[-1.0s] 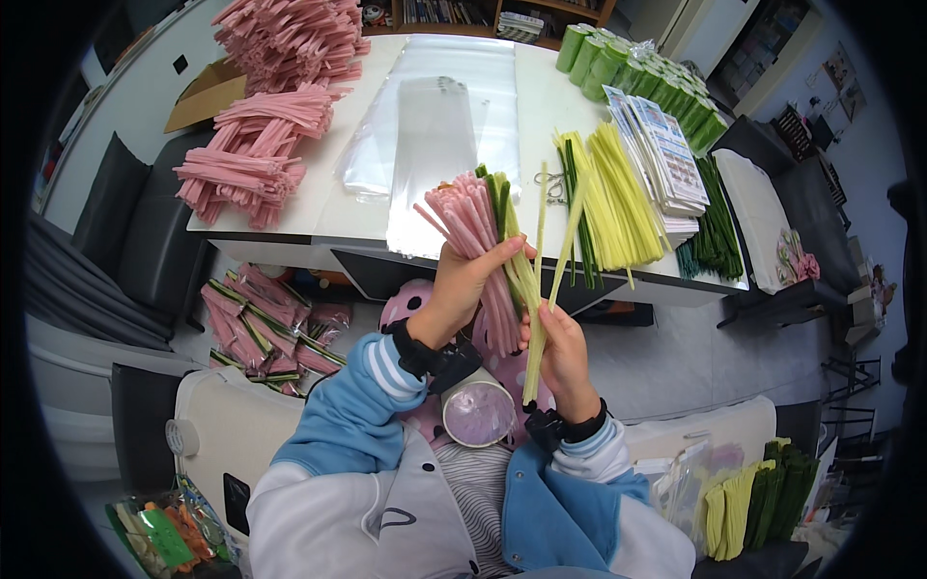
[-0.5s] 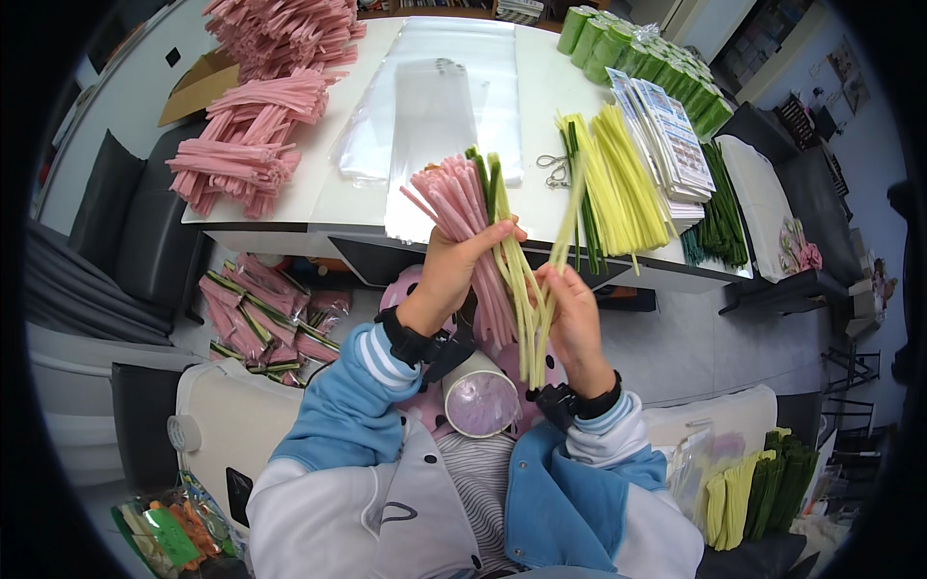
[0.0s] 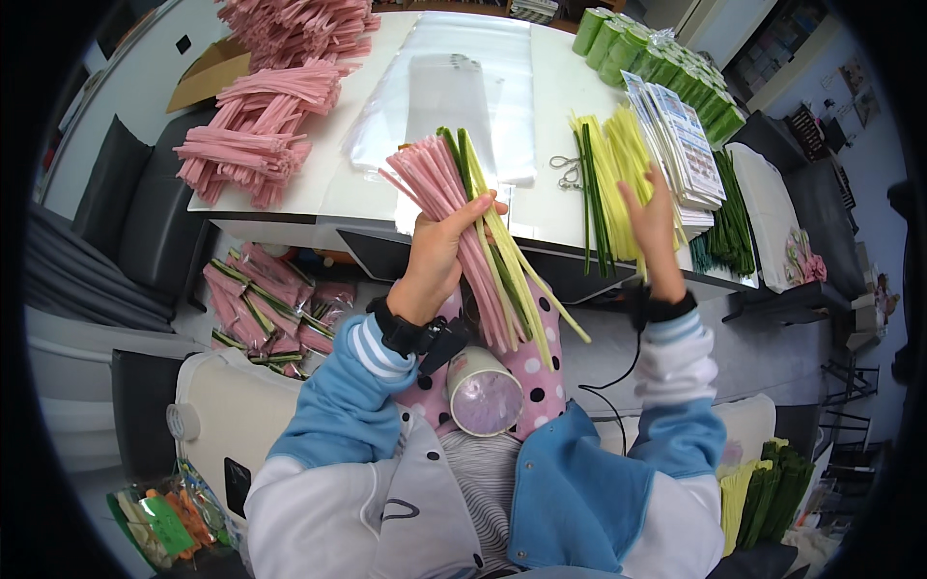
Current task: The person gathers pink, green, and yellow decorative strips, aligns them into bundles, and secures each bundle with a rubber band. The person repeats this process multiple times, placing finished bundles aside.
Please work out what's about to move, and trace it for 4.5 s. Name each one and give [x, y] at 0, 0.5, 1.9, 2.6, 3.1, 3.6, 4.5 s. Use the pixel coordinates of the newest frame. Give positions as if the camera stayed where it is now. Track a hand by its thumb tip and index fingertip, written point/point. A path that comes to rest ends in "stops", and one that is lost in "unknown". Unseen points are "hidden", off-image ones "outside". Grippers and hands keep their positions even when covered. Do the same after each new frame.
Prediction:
bundle of pink, green and yellow strips: [472, 234] [507, 226] [503, 219] [478, 232] [389, 248] [346, 245] [407, 289]
single yellow strip: hidden hidden hidden [550, 235] [540, 210] [594, 192] [594, 192]
left hand: [486, 198]/[491, 191] [534, 192]/[532, 185] [506, 175]/[520, 175] [488, 201]/[491, 187] [377, 204]/[381, 194] [340, 191]/[348, 188] [433, 256]/[439, 250]
right hand: [630, 173]/[649, 163] [533, 251]/[531, 244] [548, 225]/[536, 223] [506, 248]/[504, 242] [552, 220]/[555, 217] [484, 214]/[487, 190] [464, 221]/[465, 215]

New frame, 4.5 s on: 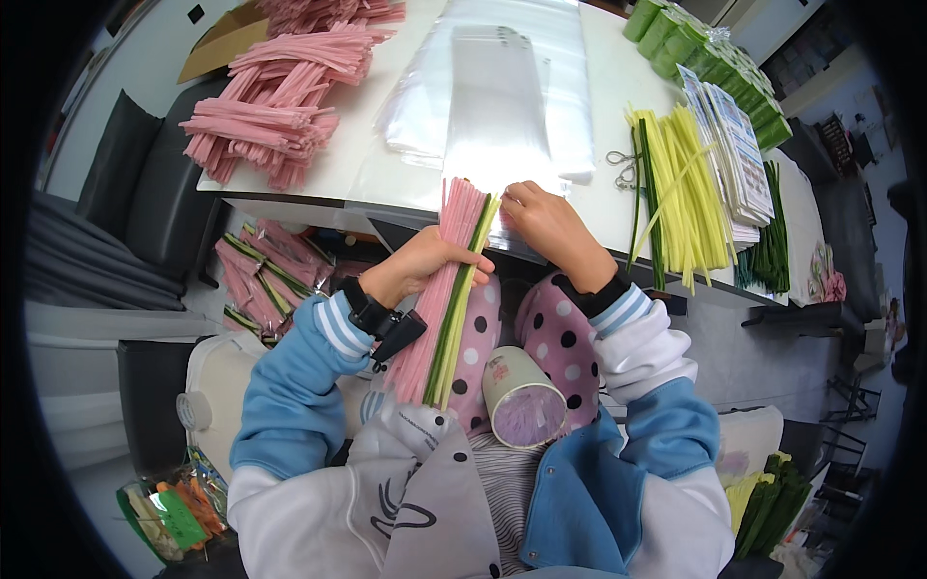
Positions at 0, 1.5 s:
right hand: [514, 217]/[516, 211] [529, 258]/[531, 251]

